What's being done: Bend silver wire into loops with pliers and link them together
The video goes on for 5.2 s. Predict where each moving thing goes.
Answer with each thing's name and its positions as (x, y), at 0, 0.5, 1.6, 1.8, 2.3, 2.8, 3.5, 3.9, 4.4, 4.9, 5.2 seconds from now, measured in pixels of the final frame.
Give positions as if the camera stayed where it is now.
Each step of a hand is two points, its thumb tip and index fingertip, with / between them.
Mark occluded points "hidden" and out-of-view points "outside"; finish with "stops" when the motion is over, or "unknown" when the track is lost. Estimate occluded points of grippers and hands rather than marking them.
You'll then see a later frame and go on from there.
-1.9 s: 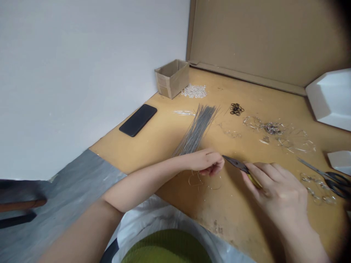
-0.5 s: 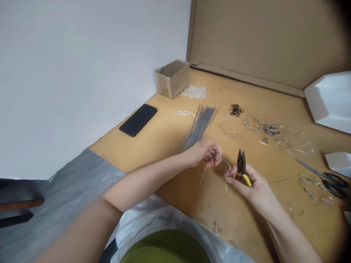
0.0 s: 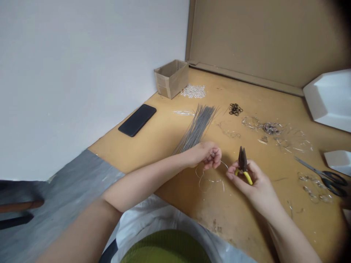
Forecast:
linked silver wire loops: (212, 175) (214, 187) (213, 192) (212, 190) (210, 187) (208, 187) (210, 185) (219, 171) (218, 173) (214, 179) (214, 178)
left hand: (217, 149)/(217, 161) (226, 160)/(222, 173) (225, 184)/(228, 179) (229, 183)/(228, 178) (230, 184)/(221, 182) (229, 186)/(225, 185) (235, 182)/(226, 180) (229, 153)/(225, 157) (231, 159)/(225, 162) (234, 172)/(228, 171) (237, 174)/(229, 171)
right hand: (228, 174)/(233, 169) (231, 169)/(233, 167) (234, 184)/(232, 181) (232, 183)/(232, 181) (228, 179)/(228, 178) (230, 179)/(229, 178) (230, 175)/(230, 172) (233, 169)/(234, 166) stops

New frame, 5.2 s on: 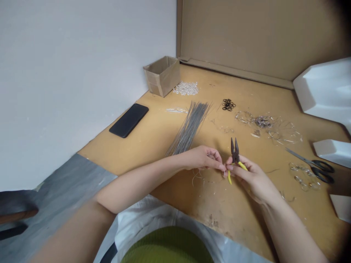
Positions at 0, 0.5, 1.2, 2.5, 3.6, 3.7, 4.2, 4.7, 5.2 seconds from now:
linked silver wire loops: (207, 174) (202, 186) (202, 181) (211, 175) (210, 173) (210, 172) (206, 163) (204, 165) (205, 166)
left hand: (229, 169)/(222, 166) (224, 187)/(218, 183) (217, 171)/(218, 174) (229, 160)/(224, 165) (228, 161)/(225, 162) (228, 160)/(224, 161) (214, 146)/(211, 149) stops
right hand: (227, 166)/(226, 163) (224, 172)/(224, 166) (222, 172)/(224, 168) (227, 164)/(229, 160) (224, 164)/(226, 161) (226, 163)/(227, 162) (234, 163)/(235, 160) stops

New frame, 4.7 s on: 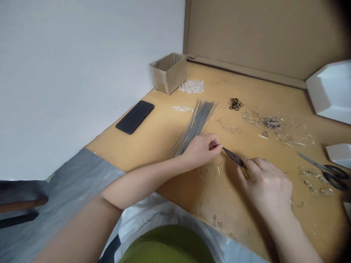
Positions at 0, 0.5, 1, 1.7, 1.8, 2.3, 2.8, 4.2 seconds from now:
linked silver wire loops: (211, 164) (211, 166) (210, 165) (220, 181) (219, 181) (220, 180) (217, 179) (215, 171)
left hand: (220, 147)/(217, 150) (220, 148)/(216, 150) (221, 146)/(216, 148) (236, 163)/(231, 162) (236, 163)/(232, 162) (238, 162)/(230, 159) (230, 163)/(228, 160) (231, 160)/(230, 163)
right hand: (240, 165)/(241, 161) (241, 165)/(242, 162) (240, 164)/(240, 160) (232, 168)/(232, 172) (232, 168)/(233, 173) (231, 169)/(233, 175) (232, 168)/(228, 168) (230, 167)/(232, 164)

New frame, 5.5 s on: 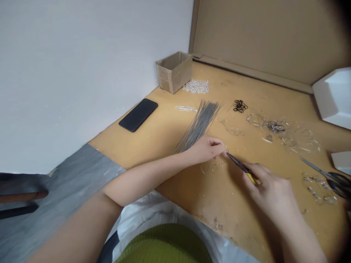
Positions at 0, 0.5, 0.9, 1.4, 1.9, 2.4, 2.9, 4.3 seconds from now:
yellow-handled pliers: (243, 168) (244, 167) (245, 168) (247, 170) (249, 163) (254, 161) (252, 163) (265, 160)
linked silver wire loops: (214, 162) (215, 162) (216, 162) (220, 164) (224, 173) (233, 167) (230, 168) (236, 167)
left hand: (226, 148)/(226, 157) (228, 147)/(227, 157) (230, 145)/(228, 157) (231, 144)/(231, 158) (234, 150)/(234, 163) (234, 152)/(233, 151) (235, 154)/(232, 156) (224, 152)/(224, 155)
right hand: (244, 172)/(240, 164) (247, 172)/(244, 165) (248, 172)/(243, 165) (246, 173)/(238, 168) (238, 169)/(237, 168) (244, 164)/(244, 164) (244, 167)/(241, 165) (252, 162)/(252, 158)

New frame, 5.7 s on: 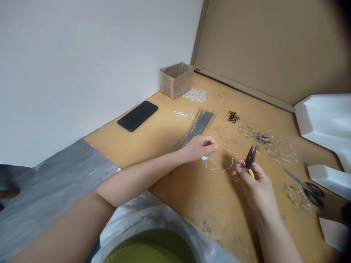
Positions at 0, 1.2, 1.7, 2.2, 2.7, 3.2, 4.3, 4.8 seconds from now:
yellow-handled pliers: (249, 164) (254, 162) (254, 161) (257, 161) (260, 161) (253, 162) (240, 174) (243, 170)
linked silver wire loops: (223, 164) (225, 163) (209, 183) stops
left hand: (219, 147)/(214, 151) (218, 147)/(214, 150) (214, 167)/(211, 168) (188, 107)/(188, 109) (184, 111)/(186, 111) (177, 100)/(176, 103) (228, 172)/(225, 172) (234, 174)/(236, 173)
right hand: (238, 167)/(239, 162) (247, 164)/(245, 160) (246, 163)/(246, 160) (250, 166)/(249, 162) (252, 166)/(251, 163) (246, 168)/(243, 164) (236, 181)/(236, 185) (235, 179)/(237, 180)

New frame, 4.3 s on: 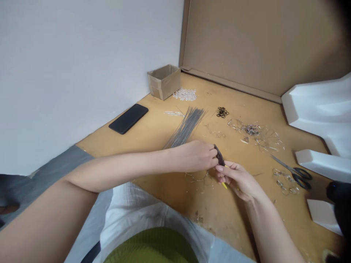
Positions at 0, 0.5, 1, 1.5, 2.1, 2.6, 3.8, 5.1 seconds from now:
yellow-handled pliers: (221, 161) (225, 158) (230, 155) (221, 158) (228, 153) (228, 154) (226, 155) (223, 155)
left hand: (210, 161)/(209, 162) (217, 162)/(219, 162) (217, 156)/(217, 158) (213, 160)/(211, 161) (218, 156)/(214, 158) (216, 156)/(213, 158) (215, 159)/(215, 158) (216, 149)/(211, 157)
right hand: (217, 168)/(218, 172) (218, 167)/(220, 168) (222, 163)/(222, 161) (213, 167)/(214, 164) (217, 160)/(218, 159) (219, 161)/(219, 161) (215, 165)/(218, 163) (213, 165)/(215, 161)

